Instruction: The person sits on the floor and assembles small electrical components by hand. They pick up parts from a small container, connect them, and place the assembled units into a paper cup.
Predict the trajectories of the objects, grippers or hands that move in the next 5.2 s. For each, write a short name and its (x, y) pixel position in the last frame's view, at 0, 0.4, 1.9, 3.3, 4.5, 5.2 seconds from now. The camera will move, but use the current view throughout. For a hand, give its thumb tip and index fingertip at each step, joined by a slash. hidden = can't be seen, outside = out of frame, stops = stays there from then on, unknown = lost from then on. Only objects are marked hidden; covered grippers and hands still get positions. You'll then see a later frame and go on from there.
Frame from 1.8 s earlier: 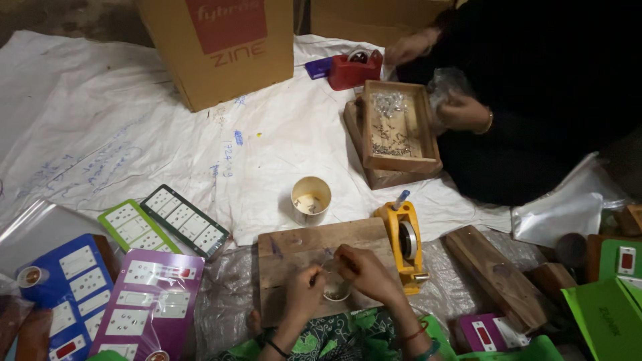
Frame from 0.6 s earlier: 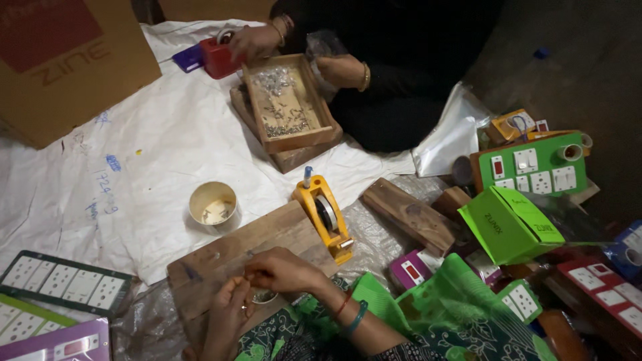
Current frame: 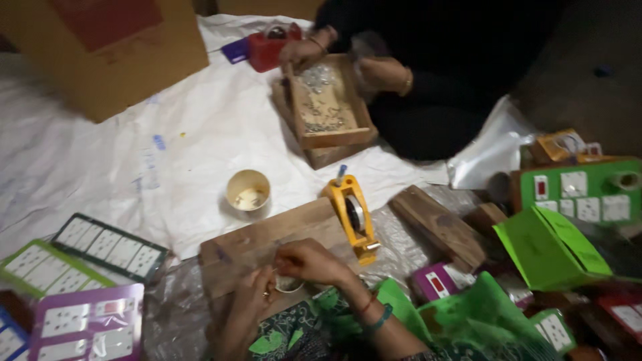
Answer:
handful of small metal screws: (268, 291) (263, 290) (273, 296) hidden (276, 264) (274, 271)
left hand: (269, 266)/(275, 279) (260, 263)/(274, 275) (277, 272)/(283, 273) (267, 272)/(268, 280) (289, 254)/(292, 260) (289, 258)/(290, 268)
right hand: (281, 272)/(281, 263) (281, 263)/(279, 256) (278, 264)/(278, 265) (284, 270)/(280, 260) (309, 250)/(298, 244) (310, 255)/(304, 248)

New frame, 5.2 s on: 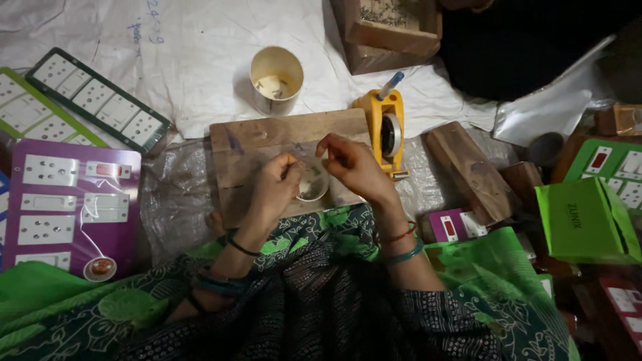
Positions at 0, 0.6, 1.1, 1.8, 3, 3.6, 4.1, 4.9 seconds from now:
handful of small metal screws: (285, 173) (287, 176) (286, 174) (298, 187) (306, 177) (285, 188) (284, 190) hidden
left hand: (304, 164)/(302, 175) (304, 166)/(304, 175) (302, 165)/(304, 173) (294, 173)/(302, 170) (305, 154)/(318, 159) (288, 163)/(298, 148) (292, 165)/(300, 170) (297, 168)/(300, 173)
right hand: (328, 167)/(322, 158) (315, 183)/(300, 167) (306, 170)/(303, 165) (320, 157)/(316, 153) (307, 199)/(308, 195) (295, 174)/(292, 164) (301, 169)/(303, 161) (308, 170)/(303, 163)

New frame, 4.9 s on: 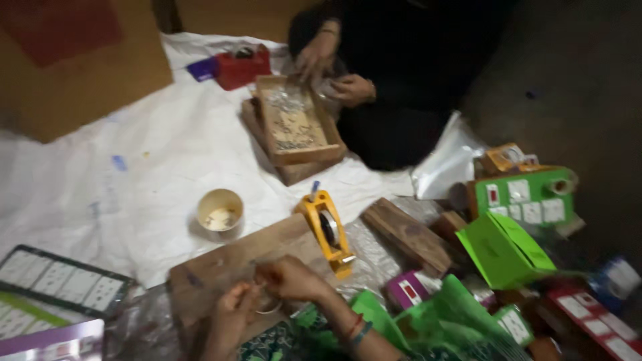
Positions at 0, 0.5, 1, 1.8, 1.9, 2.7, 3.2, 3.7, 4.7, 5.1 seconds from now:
handful of small metal screws: hidden hidden hidden hidden hidden hidden (247, 308) (237, 304) (246, 305) (234, 298)
left hand: (257, 285)/(262, 289) (262, 287)/(267, 292) (260, 285)/(261, 296) (256, 286)/(261, 294) (255, 285)/(260, 293) (239, 281)/(261, 288) (239, 277)/(257, 284) (231, 283)/(237, 283) (250, 285)/(257, 286) (250, 286)/(256, 289)
right hand: (267, 284)/(260, 280) (269, 294)/(262, 284) (270, 279)/(264, 270) (268, 283)/(261, 273) (262, 290)/(257, 283) (251, 308)/(247, 303) (254, 295)/(250, 293) (262, 268)/(256, 267) (257, 279)/(251, 274) (264, 287)/(253, 281)

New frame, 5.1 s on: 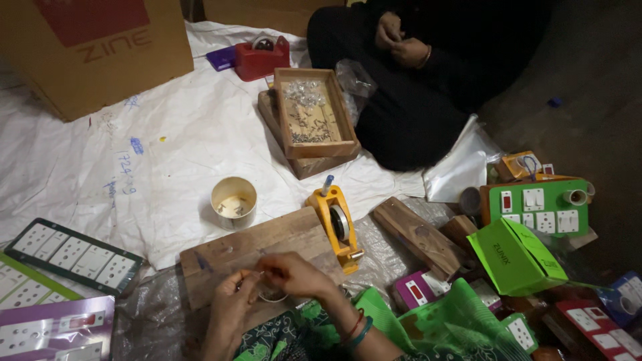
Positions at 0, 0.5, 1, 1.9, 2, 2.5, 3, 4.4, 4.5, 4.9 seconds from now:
handful of small metal screws: (240, 286) (245, 285) (249, 286) (244, 294) (244, 294) (248, 298) (253, 292) (254, 281) (256, 282) (246, 286)
left hand: (256, 275)/(261, 278) (265, 274)/(266, 279) (266, 278)/(268, 276) (245, 262)/(256, 260) (245, 260)/(258, 265) (242, 259)/(256, 265) (259, 268)/(266, 273) (271, 271)/(274, 278) (273, 271)/(273, 280) (261, 276)/(266, 279)
right hand: (270, 277)/(259, 271) (278, 274)/(275, 269) (281, 276)/(276, 266) (268, 265)/(264, 259) (257, 279)/(256, 270) (251, 283)/(248, 276) (263, 277)/(264, 267) (280, 264)/(277, 260) (282, 287)/(267, 274) (271, 284)/(269, 276)

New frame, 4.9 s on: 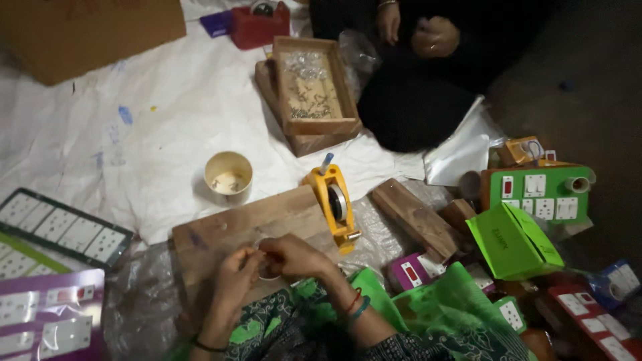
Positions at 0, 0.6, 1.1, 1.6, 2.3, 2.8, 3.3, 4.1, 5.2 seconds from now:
handful of small metal screws: (244, 263) (242, 263) (246, 260) (245, 261) (254, 258) (277, 270) (274, 270) (269, 269) (278, 272)
left hand: (259, 253)/(264, 257) (259, 252)/(263, 256) (262, 250)/(266, 251) (260, 249)/(263, 252) (268, 247)/(268, 252) (278, 257)/(284, 255) (286, 246)/(299, 253) (267, 261)/(278, 254) (279, 250)/(289, 241)
right hand: (270, 262)/(267, 254) (274, 248)/(271, 240) (275, 258)/(268, 249) (271, 252)/(265, 238) (275, 252)/(271, 248) (290, 216)/(285, 215) (236, 118)/(223, 122) outside (286, 253)/(284, 248)

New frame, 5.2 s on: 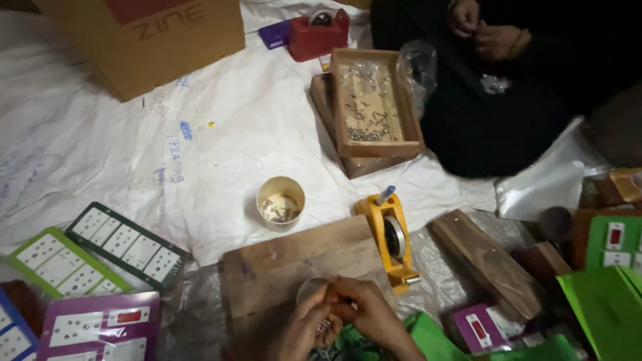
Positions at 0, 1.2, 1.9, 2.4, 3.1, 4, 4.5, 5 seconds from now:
handful of small metal screws: (323, 326) (307, 304) (301, 302) (315, 313) (315, 326) (306, 305) stops
left hand: (325, 301)/(337, 288) (321, 296)/(325, 301) (314, 291)/(314, 292) (318, 290)/(324, 296) (310, 293)/(328, 293) (318, 296)/(324, 302) (319, 298)/(324, 302) (322, 299)/(323, 309)
right hand: (332, 308)/(331, 301) (339, 297)/(330, 290) (338, 303)/(326, 284) (329, 295)/(330, 293) (318, 317)/(313, 312) (327, 297)/(326, 296) (337, 298)/(332, 291) (335, 307)/(329, 297)

